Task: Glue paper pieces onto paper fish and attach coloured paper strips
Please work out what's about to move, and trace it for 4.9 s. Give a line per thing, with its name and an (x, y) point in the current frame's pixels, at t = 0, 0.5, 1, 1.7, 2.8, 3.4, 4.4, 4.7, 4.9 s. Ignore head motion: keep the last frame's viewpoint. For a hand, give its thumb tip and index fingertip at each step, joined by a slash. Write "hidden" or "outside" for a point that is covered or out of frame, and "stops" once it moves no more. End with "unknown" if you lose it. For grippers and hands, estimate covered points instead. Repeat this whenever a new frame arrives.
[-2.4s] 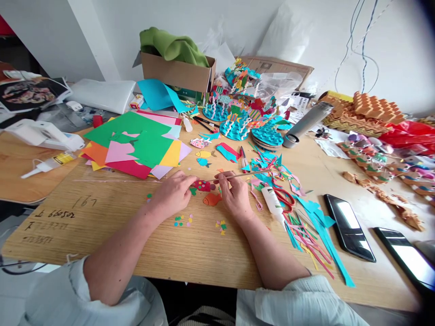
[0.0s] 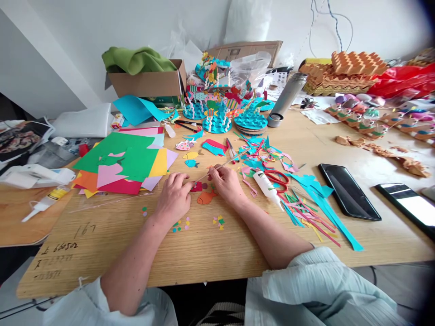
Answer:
thin wooden stick: (230, 162) (230, 163) (229, 162) (228, 162) (242, 165) (226, 189) (215, 210) (220, 207) (229, 205)
left hand: (184, 191)/(194, 187) (184, 190)/(194, 185) (184, 191)/(195, 185) (182, 191)/(193, 185) (180, 190)/(192, 183) (179, 190)/(189, 182) (165, 180)/(173, 169) (164, 180)/(170, 167) (162, 181)/(169, 167)
right hand: (210, 168)/(210, 181) (211, 167)/(210, 181) (211, 167)/(210, 180) (210, 168)/(210, 182) (222, 166)/(216, 178) (200, 203)/(199, 216) (190, 220)/(183, 229) (192, 218)/(185, 227) (197, 216)/(190, 226)

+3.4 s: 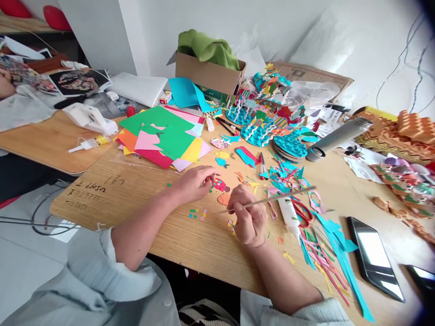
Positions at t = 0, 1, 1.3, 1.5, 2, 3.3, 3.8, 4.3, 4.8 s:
thin wooden stick: (269, 199) (251, 214) (259, 213) (272, 215) (271, 216) (256, 212) (243, 208) (274, 203) (261, 186)
left hand: (209, 181)/(221, 177) (201, 167)/(214, 159) stops
right hand: (236, 202)/(229, 213) (220, 213)/(211, 218) (224, 211)/(215, 217) (231, 212)/(221, 218) (230, 212)/(223, 219) (224, 213)/(220, 220) (218, 210)/(213, 218) (237, 200)/(229, 208) (237, 184)/(231, 190)

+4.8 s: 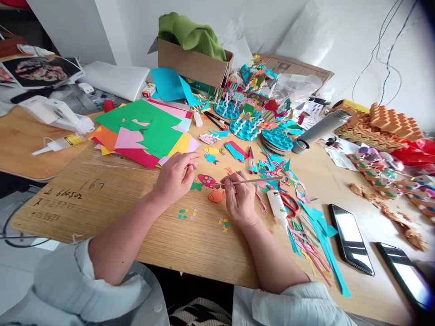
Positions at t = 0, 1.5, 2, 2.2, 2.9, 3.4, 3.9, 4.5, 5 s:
thin wooden stick: (250, 181) (243, 178) (246, 172) (249, 172) (262, 176) (271, 176) (266, 178) stops
left hand: (189, 165)/(201, 157) (201, 186)/(212, 186) (200, 186)/(211, 186) (199, 187)/(209, 187) (198, 187)/(210, 187) (196, 182)/(213, 180) (188, 177)/(204, 168) (191, 179)/(206, 168) (192, 179)/(205, 167)
right hand: (227, 180)/(221, 187) (226, 178)/(220, 187) (230, 175)/(225, 184) (232, 173)/(226, 182) (251, 171)/(240, 179) (253, 172)/(242, 179) (247, 173)/(236, 180) (243, 175)/(232, 182) (243, 175)/(233, 182)

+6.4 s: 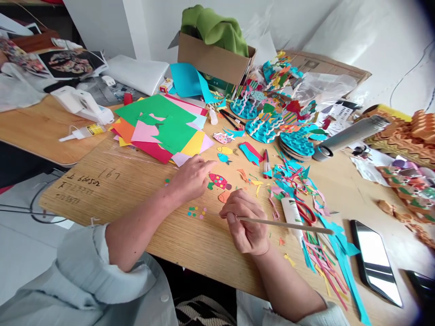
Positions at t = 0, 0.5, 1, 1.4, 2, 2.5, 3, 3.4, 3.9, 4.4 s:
thin wooden stick: (277, 224) (277, 220) (259, 213) (245, 223) (263, 221) (279, 187) (269, 182) stops
right hand: (228, 215)/(221, 220) (229, 212)/(221, 216) (223, 211)/(215, 216) (213, 219)/(206, 224) (222, 216)/(214, 221) (251, 181)/(242, 187) (247, 178)/(240, 184) stops

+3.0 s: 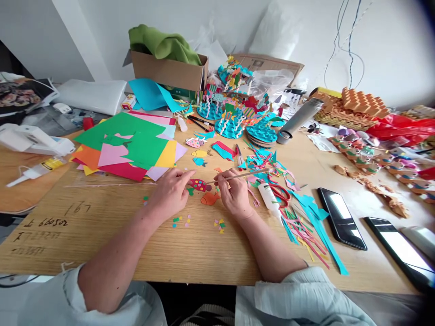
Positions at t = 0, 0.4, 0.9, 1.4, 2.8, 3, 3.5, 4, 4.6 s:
left hand: (181, 186)/(195, 171) (181, 187)/(196, 171) (182, 186)/(196, 171) (182, 187)/(196, 172) (181, 188)/(197, 174) (181, 188)/(196, 174) (181, 188)/(196, 174) (182, 188)/(197, 177) (196, 189)/(203, 188)

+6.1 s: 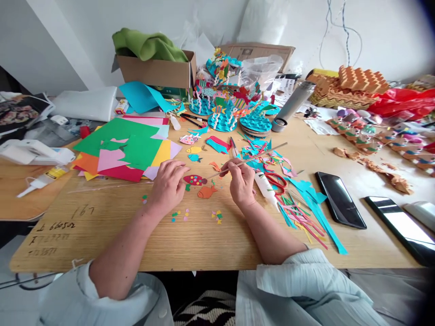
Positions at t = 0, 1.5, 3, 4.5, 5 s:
thin wooden stick: (250, 158) (217, 205) (226, 170) (229, 160) (261, 161)
left hand: (179, 178)/(193, 170) (159, 169)/(163, 151) (167, 173)/(174, 155) (188, 182)/(198, 179) (173, 176)/(187, 169)
right hand: (231, 162)/(224, 172) (190, 210)/(184, 217) (207, 173)/(204, 180) (214, 164)/(210, 173) (248, 154)/(238, 156)

